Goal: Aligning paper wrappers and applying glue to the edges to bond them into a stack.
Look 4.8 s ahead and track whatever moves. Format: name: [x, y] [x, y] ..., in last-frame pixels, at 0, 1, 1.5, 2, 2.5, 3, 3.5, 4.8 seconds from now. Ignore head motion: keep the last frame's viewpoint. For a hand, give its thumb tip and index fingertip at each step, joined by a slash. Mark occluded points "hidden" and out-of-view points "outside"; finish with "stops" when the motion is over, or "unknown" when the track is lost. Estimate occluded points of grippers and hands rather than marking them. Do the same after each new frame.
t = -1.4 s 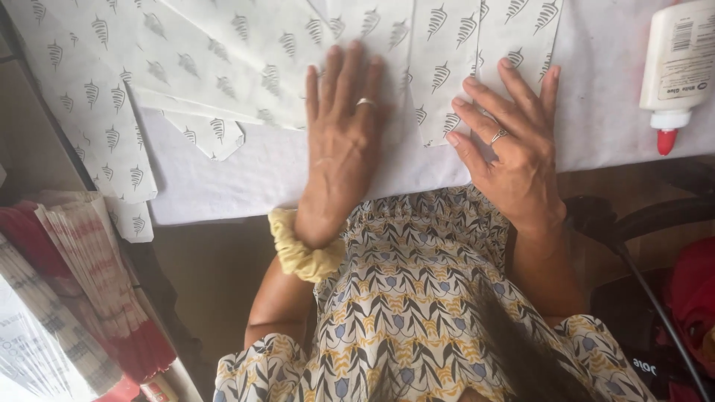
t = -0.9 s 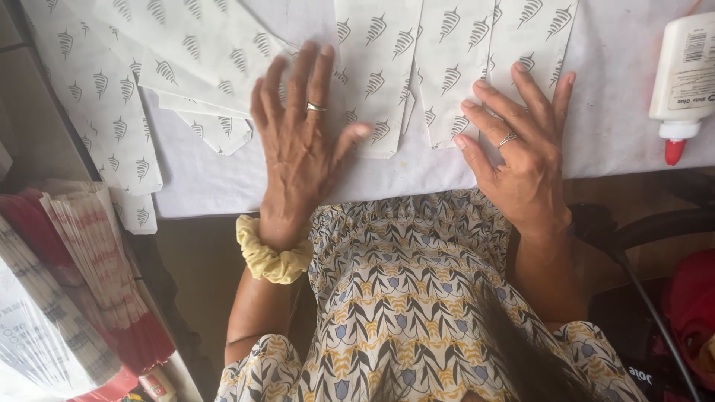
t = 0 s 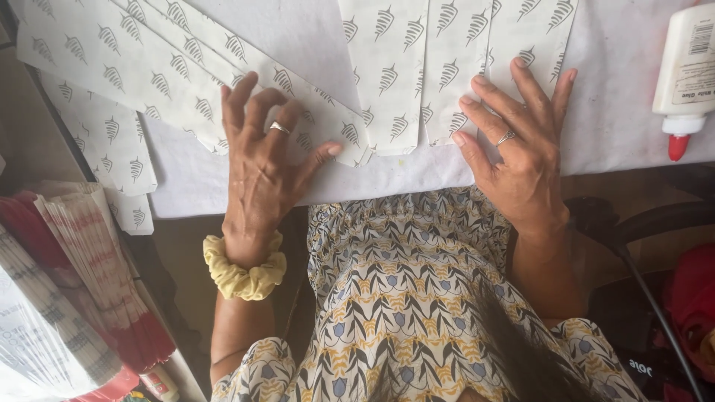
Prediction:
white leaf-print paper wrapper: [274, 76] [274, 76] [274, 76] [274, 76] [274, 76] [251, 95] [298, 113] [313, 92]
fanned pile of leaf-print wrappers: [156, 69] [167, 101] stops
left hand: [345, 143]/[303, 102] [390, 127]/[401, 100] [389, 155]/[395, 136] [387, 140]/[389, 142] [385, 138]/[392, 129] [305, 132]/[284, 108] [309, 144]/[322, 106] [333, 163]/[326, 143]
right hand: [452, 128]/[461, 105] [454, 127]/[462, 106] [405, 148]/[412, 145] [404, 136]/[418, 144] [400, 135]/[413, 138] [410, 135]/[401, 121] [409, 136]/[400, 122] [359, 159]/[355, 146]

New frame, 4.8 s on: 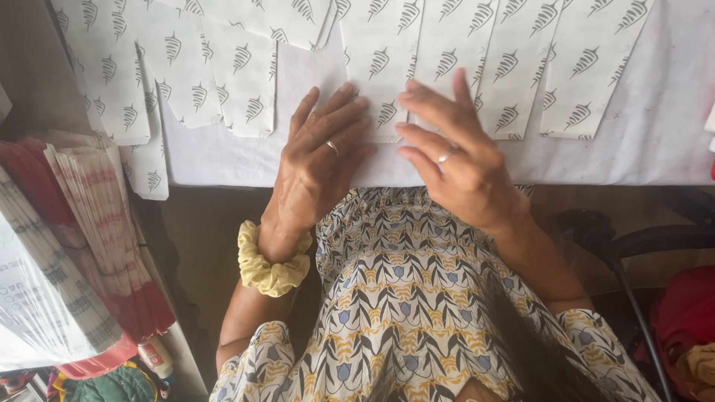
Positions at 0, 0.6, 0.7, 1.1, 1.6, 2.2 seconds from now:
white leaf-print paper wrapper: [299, 17] [299, 17] [299, 17] [299, 17] [314, 62] [320, 58]
left hand: [373, 144]/[371, 121] [369, 127]/[370, 123] [374, 128]/[371, 123] [330, 76]/[317, 43] [335, 127]/[339, 120] [329, 109]/[335, 75]
right hand: [401, 142]/[402, 127] [396, 119]/[396, 131] [394, 121]/[394, 129] [403, 123]/[389, 115] [398, 123]/[386, 113] [412, 124]/[378, 108]

